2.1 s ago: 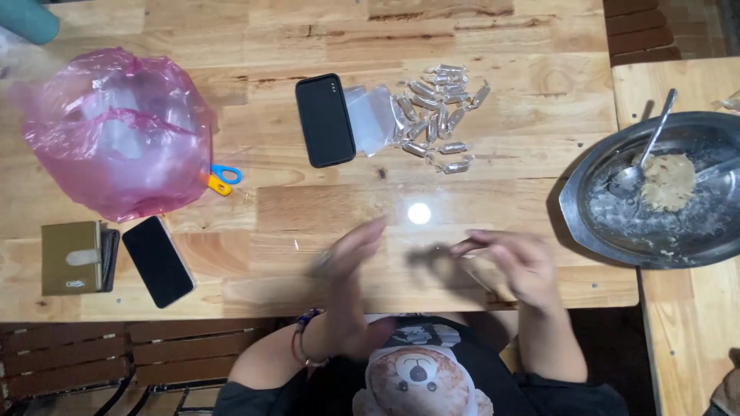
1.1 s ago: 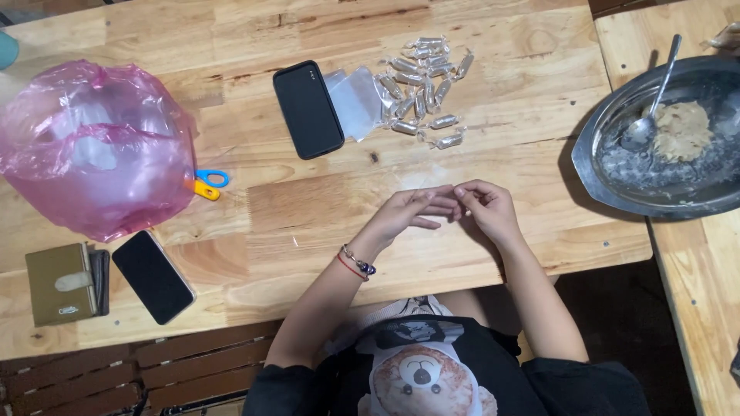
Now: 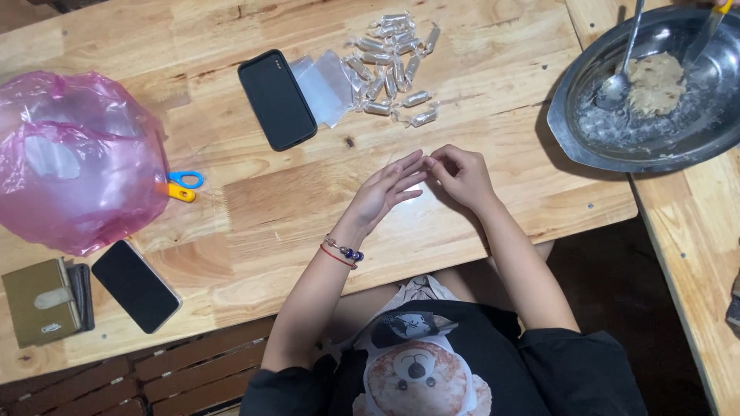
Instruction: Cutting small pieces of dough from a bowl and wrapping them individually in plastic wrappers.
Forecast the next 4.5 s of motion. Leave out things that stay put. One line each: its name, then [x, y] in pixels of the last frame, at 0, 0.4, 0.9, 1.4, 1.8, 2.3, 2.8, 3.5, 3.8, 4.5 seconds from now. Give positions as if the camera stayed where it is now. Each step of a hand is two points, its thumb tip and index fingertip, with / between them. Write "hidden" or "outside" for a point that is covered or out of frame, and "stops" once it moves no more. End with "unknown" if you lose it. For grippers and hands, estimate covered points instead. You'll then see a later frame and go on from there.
stack of clear plastic wrappers: [324, 89] [324, 89] [324, 89] [324, 89] [324, 89] [324, 89] [323, 110] [308, 87] [311, 85] [316, 89]
single clear plastic wrapper: [421, 177] [414, 181] [434, 149] [411, 143] [435, 134] [459, 147] [465, 145] [470, 152] stops
left hand: [400, 167]/[418, 152] [396, 161]/[415, 149] [418, 134]/[432, 129] [416, 130]/[426, 120] [419, 125]/[432, 120] [338, 69]/[344, 48] [327, 87]/[328, 73] [354, 108]/[337, 90] [348, 113]/[326, 86] [328, 129]/[299, 86]
right hand: [429, 161]/[429, 162] [431, 175]/[428, 177] [438, 143]/[433, 133] [433, 139]/[431, 140] [448, 127]/[444, 133] [462, 129]/[465, 137] [465, 131]/[466, 140] [469, 129]/[468, 139] stops

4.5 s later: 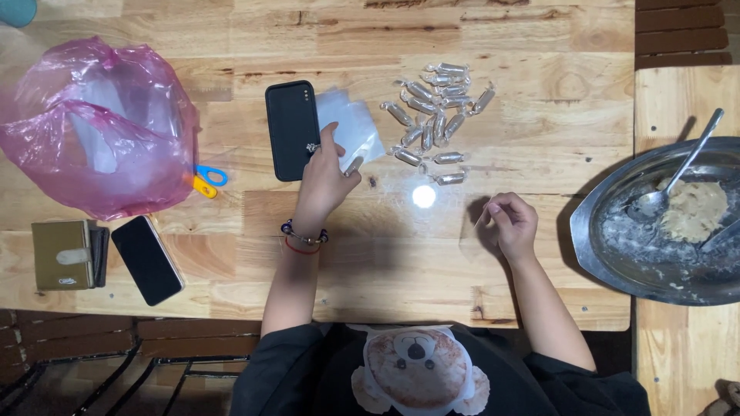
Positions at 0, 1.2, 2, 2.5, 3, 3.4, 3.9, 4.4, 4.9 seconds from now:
phone in black case: [293, 129] [293, 129] [289, 128] [311, 136] [297, 124] [304, 130] stops
single clear plastic wrapper: [482, 228] [487, 226] [465, 226] [462, 250] [385, 207] [405, 216] [429, 227] [480, 253] [456, 243]
large lump of dough: [695, 211] [695, 211] [695, 211] [695, 211] [695, 211] [695, 211] [695, 211] [695, 211] [666, 205]
pile of wrapped dough candies: [439, 118] [450, 111] stops
left hand: [351, 174]/[334, 126] [466, 169]/[450, 99] [357, 150]/[347, 117] [477, 277]/[471, 224] [321, 172]/[312, 166] [318, 176]/[311, 172] [410, 253]/[401, 189] [494, 246]/[503, 238] [463, 234]/[473, 220]
right hand: [492, 204]/[487, 211] [496, 202]/[489, 208] [468, 201]/[463, 212] [477, 238]/[475, 240] [389, 181]/[380, 178] [348, 163]/[344, 163] [447, 207]/[439, 212] [619, 247]/[608, 243] outside

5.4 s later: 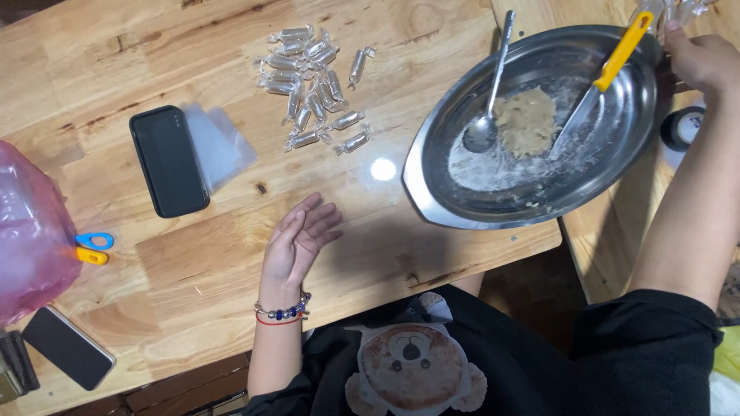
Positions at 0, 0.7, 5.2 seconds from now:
oval metal tray: [534, 127] [512, 141] [512, 141]
single clear plastic wrapper: [310, 229] [364, 232] [361, 241]
large lump of dough: [526, 122] [501, 135] [501, 135]
left hand: [304, 213]/[320, 197] [362, 217]/[383, 208] [358, 225]/[378, 218]
right hand: [676, 11]/[678, 50] [520, 49]/[509, 27] unknown

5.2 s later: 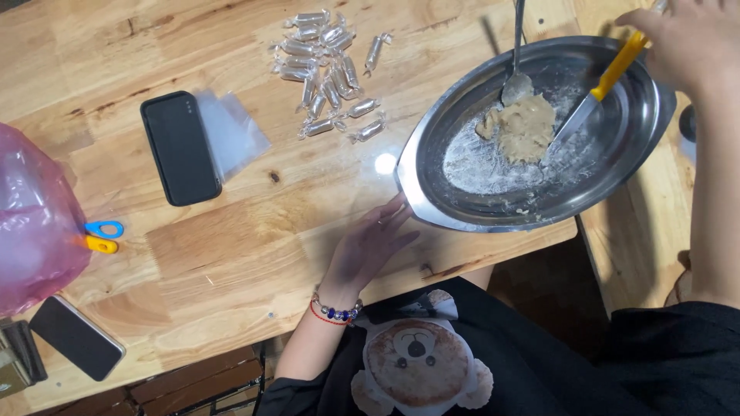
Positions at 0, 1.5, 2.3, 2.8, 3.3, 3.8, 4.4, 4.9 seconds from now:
yellow-handled knife: hidden [544, 178] [555, 171] [523, 184] [548, 166] [534, 160] [517, 211] [530, 189]
single clear plastic wrapper: [383, 229] [371, 214] [376, 218] [378, 221] [378, 220] [375, 218] [382, 222] [374, 227]
small piece of dough: [487, 127] [487, 127] [487, 127] [451, 146] [445, 146] [445, 146] [446, 177] [455, 164]
left hand: [379, 212]/[400, 205] [365, 202]/[388, 185] [373, 204]/[400, 188] [375, 204]/[400, 191] [373, 205]/[397, 194] [368, 205]/[390, 191] [371, 200]/[391, 182] [364, 208]/[381, 189]

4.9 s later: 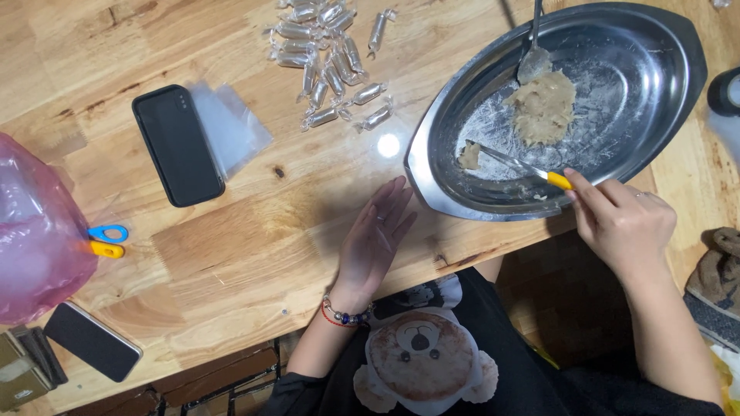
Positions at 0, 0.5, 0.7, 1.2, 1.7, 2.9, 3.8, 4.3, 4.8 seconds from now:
yellow-handled knife: [547, 176] [542, 191] [550, 195] [554, 170] [539, 199] [551, 207] [557, 208] [568, 215] [558, 210]
single clear plastic wrapper: [385, 224] [354, 211] [358, 204] [386, 191] [393, 195] [382, 181] [443, 192] [440, 197] [447, 197]
small piece of dough: [469, 155] [469, 170] [474, 167] [474, 152] [469, 177] [468, 186] [450, 194] [438, 203] [446, 201]
left hand: [374, 206]/[391, 183] [346, 199]/[356, 167] [353, 192]/[362, 158] [383, 178]/[401, 151] [389, 178]/[407, 156] [375, 162]/[399, 140] [428, 171]/[466, 173] [420, 171]/[457, 169] [424, 176]/[466, 177]
right hand: [572, 186]/[570, 173] [573, 199]/[567, 187] [581, 200]/[574, 191] [583, 185]/[580, 168] [564, 206]/[558, 193] [581, 215]/[568, 199] [589, 210]/[580, 204] [602, 215]/[595, 216] [591, 214]/[581, 204]

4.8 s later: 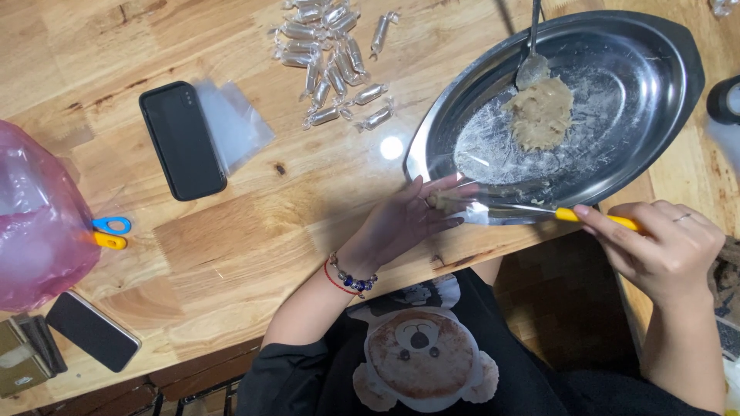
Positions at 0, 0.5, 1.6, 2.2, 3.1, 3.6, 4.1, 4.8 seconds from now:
oval metal tray: [554, 118] [554, 118] [554, 118] [554, 118] [554, 118] [554, 118] [537, 131] [503, 157]
yellow-handled knife: [555, 213] [573, 207] [622, 154] [610, 153] [652, 146] [657, 140] [631, 107] [631, 107]
single clear plastic wrapper: [445, 196] [443, 190] [422, 186] [414, 179] [395, 177] [398, 176] [424, 165] [312, 201]
small piece of dough: [443, 200] [445, 190] [425, 187] [416, 176] [399, 167] [401, 168] [429, 162] [321, 202]
large lump of dough: [541, 113] [541, 113] [541, 113] [541, 113] [541, 113] [541, 113] [532, 123] [511, 145]
left hand: [422, 175]/[464, 178] [427, 179]/[465, 174] [409, 176]/[439, 165] [398, 166]/[427, 154] [384, 162]/[409, 144] [389, 162]/[411, 144] [407, 151]/[435, 132] [293, 189]/[315, 176]
right hand: [588, 217]/[578, 207] [597, 215]/[596, 203] [659, 169]/[656, 157] [640, 167]/[636, 152] [682, 148]/[674, 138] [680, 131]/[671, 124] unknown

